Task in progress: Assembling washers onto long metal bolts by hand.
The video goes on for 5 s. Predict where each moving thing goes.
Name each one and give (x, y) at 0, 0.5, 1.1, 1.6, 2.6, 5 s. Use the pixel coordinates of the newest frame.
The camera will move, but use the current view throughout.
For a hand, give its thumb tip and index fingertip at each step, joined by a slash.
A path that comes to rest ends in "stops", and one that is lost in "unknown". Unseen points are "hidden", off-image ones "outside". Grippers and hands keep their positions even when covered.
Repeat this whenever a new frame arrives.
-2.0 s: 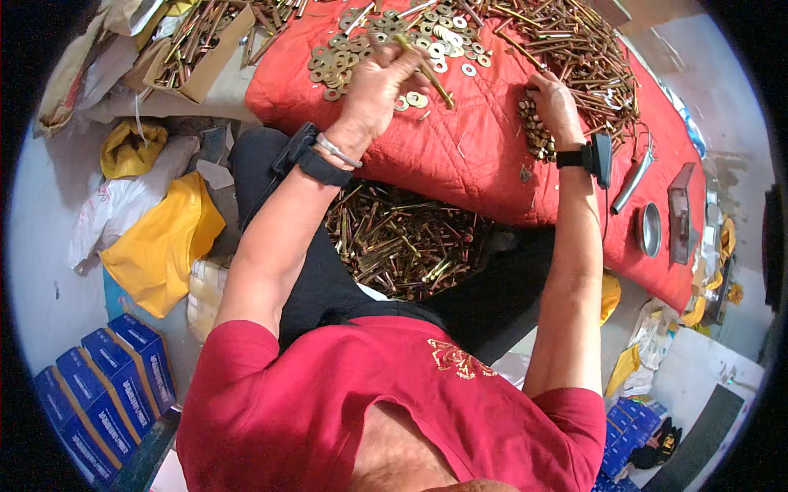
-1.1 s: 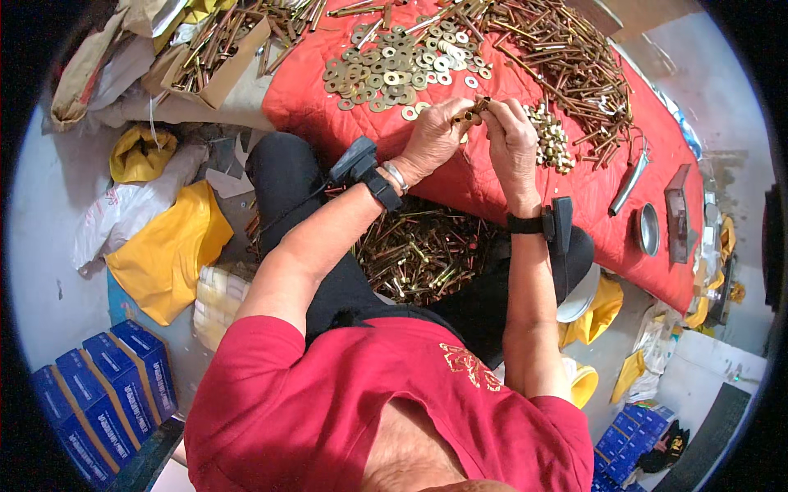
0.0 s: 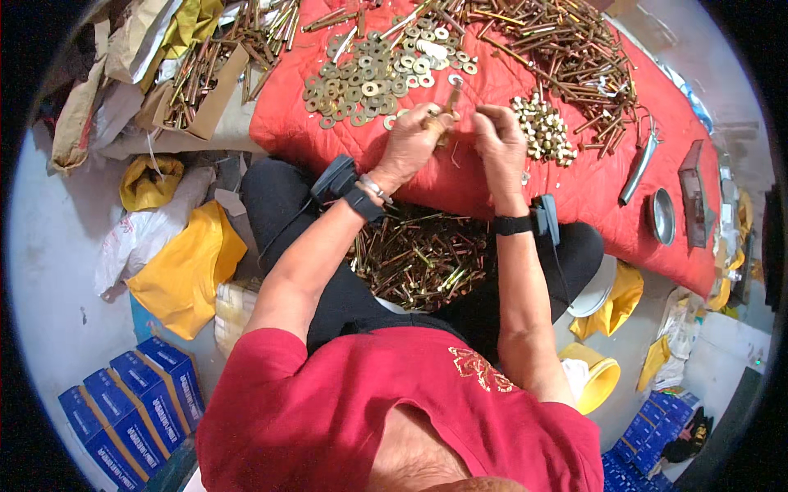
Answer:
brass bolt with sleeve: (451, 102) (441, 124) (442, 132) (438, 131) (429, 128) hidden
left hand: (446, 123)/(453, 122) (438, 116)/(443, 140) (441, 124)/(438, 148) (424, 119)/(426, 133) (421, 123)/(424, 138) unknown
right hand: (477, 114)/(479, 117) (482, 113)/(476, 100) (476, 116)/(474, 116) (478, 112)/(477, 104) (454, 123)/(464, 111) unknown

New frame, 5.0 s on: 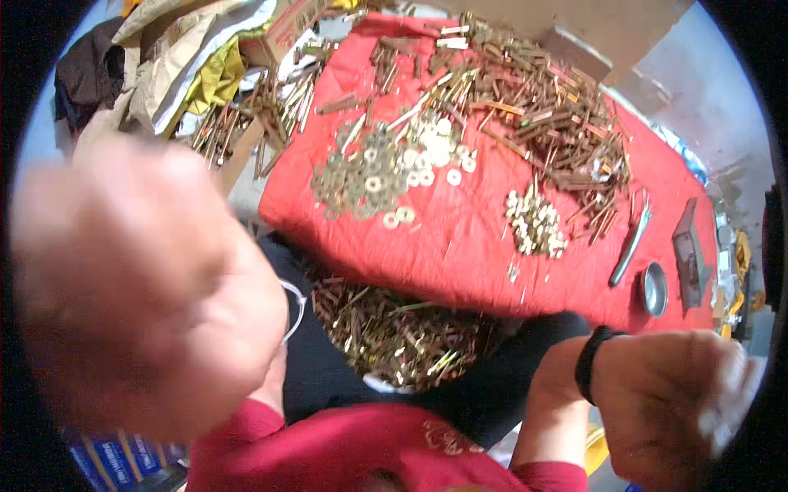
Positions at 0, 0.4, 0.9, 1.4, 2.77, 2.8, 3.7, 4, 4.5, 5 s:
copper-coloured metal sleeve: hidden (390, 200) (393, 179) (379, 172) (401, 187) (401, 187) (414, 197) (432, 186) (455, 210) (431, 196)
long metal bolt: hidden hidden (472, 205) (483, 216) (442, 207) (442, 208) hidden hidden hidden hidden
left hand: (36, 323)/(80, 338) (382, 199)/(398, 204) (399, 185)/(401, 186) (382, 173)/(391, 172) (387, 182)/(396, 181) (387, 182)/(397, 182) (413, 193)/(422, 190) (438, 197)/(442, 193) (447, 221)/(453, 215) (424, 197)/(439, 207)

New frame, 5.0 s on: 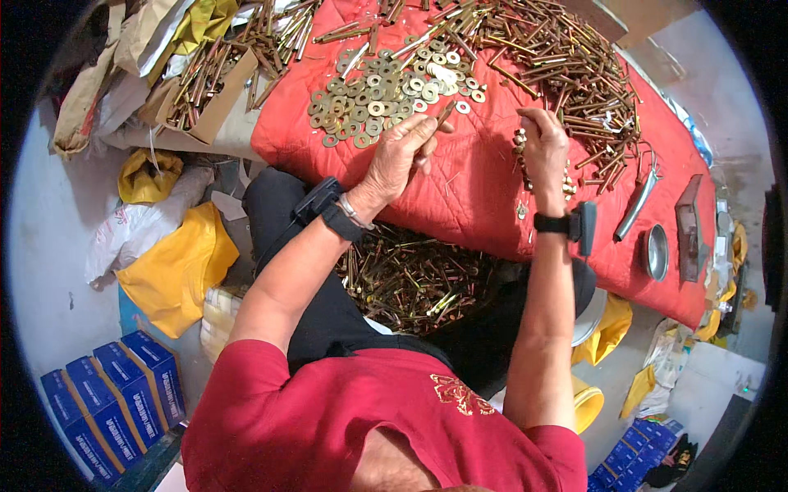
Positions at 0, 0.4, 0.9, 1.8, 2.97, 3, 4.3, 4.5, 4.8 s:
copper-coloured metal sleeve: (438, 122) (447, 133) (441, 131) (436, 139) (441, 148) (440, 147) (445, 168) (402, 241) hidden
small brass hex nut: hidden hidden (468, 117) (463, 130) (466, 142) (465, 142) (466, 164) (424, 267) hidden
left hand: (431, 122)/(447, 134) (438, 131)/(445, 137) (432, 129)/(434, 138) (430, 132)/(434, 142) (432, 142)/(432, 155) (432, 141)/(431, 155) (438, 160)/(438, 173) (426, 114)/(423, 121) (348, 29)/(350, 20)
right hand: (527, 117)/(525, 111) (524, 114)/(521, 108) (475, 122)/(476, 114) (473, 127)/(471, 112) (469, 127)/(467, 136) (472, 125)/(466, 139) (479, 132)/(480, 152) (513, 115)/(516, 117) (526, 85)/(524, 80)

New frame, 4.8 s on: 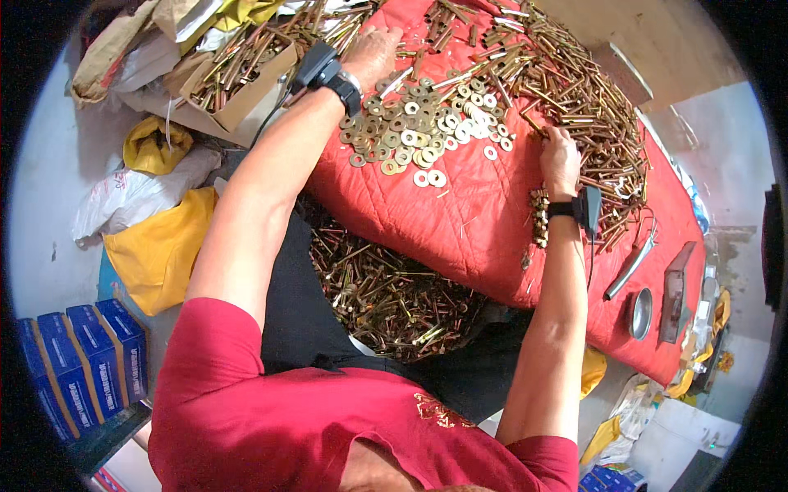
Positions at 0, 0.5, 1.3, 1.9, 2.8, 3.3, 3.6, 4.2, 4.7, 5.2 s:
copper-coloured metal sleeve: hidden hidden (434, 139) (438, 171) (464, 173) (429, 163) (456, 175) (471, 192) (468, 199) (476, 204)
yellow brass metal sleeve: hidden hidden (401, 123) (442, 142) (451, 147) (454, 137) (447, 154) (459, 169) (463, 180) (466, 182)
long metal bolt: (533, 124) (531, 144) (494, 148) (496, 168) hidden hidden hidden hidden hidden hidden
small brass hex nut: hidden hidden hidden hidden hidden hidden (508, 156) (493, 183) (496, 196) (505, 199)
left hand: (393, 47)/(397, 38) (381, 46)/(375, 45) (420, 128)/(429, 122) (448, 155)/(458, 160) (464, 157)/(469, 164) (439, 142)/(451, 156) (453, 166)/(459, 177) (464, 186)/(463, 192) (471, 194)/(467, 205) (474, 198)/(472, 206)
right hand: (548, 139)/(547, 133) (541, 159)/(535, 147) (506, 153)/(502, 148) (508, 176)/(503, 161) (500, 142)/(494, 129) (534, 138)/(533, 136) (511, 163)/(508, 154) (501, 188)/(489, 175) (504, 197)/(502, 195) (508, 205)/(507, 198)

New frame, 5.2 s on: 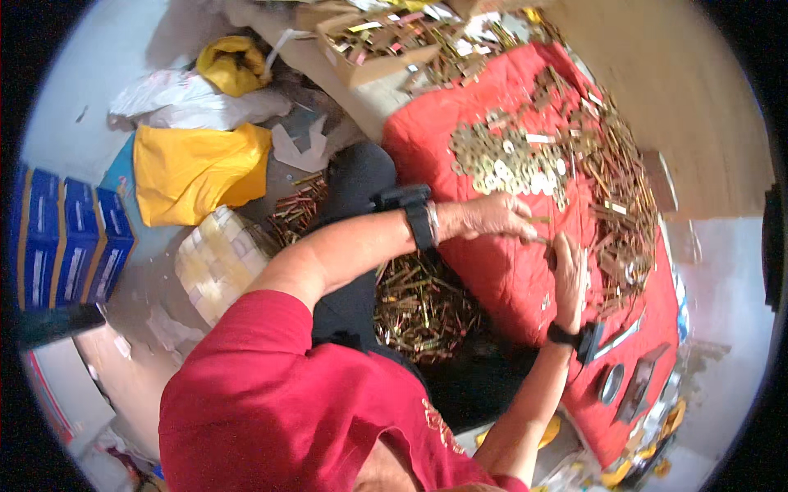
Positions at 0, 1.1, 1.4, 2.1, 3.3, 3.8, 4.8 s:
copper-coloured metal sleeve: (532, 239) (524, 225) (520, 229) hidden hidden hidden hidden
yellow brass metal sleeve: (533, 219) (526, 208) (523, 211) (527, 209) (517, 186) stops
long metal bolt: hidden hidden hidden (600, 249) (551, 238) (552, 241) (542, 234)
small brass hex nut: (552, 244) (548, 231) (537, 234) hidden hidden hidden hidden
left hand: (536, 233)/(531, 239) (528, 220)/(521, 229) (520, 224)/(514, 229) (518, 205)/(529, 205) (529, 199)/(531, 195) (519, 187)/(523, 185) (515, 182)/(521, 181)
right hand: (553, 248)/(553, 243) (549, 229)/(546, 236) (549, 230)/(548, 234) (597, 251)/(601, 248) (557, 247)/(557, 237) (554, 243)/(554, 237) (547, 242)/(548, 229)

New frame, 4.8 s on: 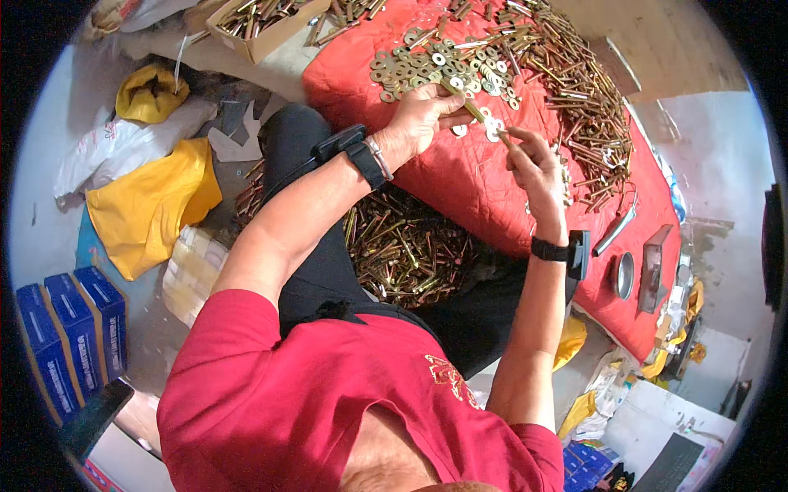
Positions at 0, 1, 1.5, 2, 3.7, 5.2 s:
yellow brass metal sleeve: (463, 100) (470, 102) (478, 124) (466, 114) (491, 133) (440, 178)
small brass hex nut: hidden hidden hidden hidden (510, 135) (451, 205)
left hand: (459, 95)/(465, 93) (465, 94)/(476, 95) (485, 130)/(490, 131) (466, 108)/(472, 117) (483, 127)/(481, 134) (465, 87)/(462, 92)
right hand: (512, 147)/(509, 133) (511, 143)/(508, 126) (500, 111)/(500, 107) (545, 139)/(550, 137) (512, 127)/(512, 135) (573, 156)/(579, 151)

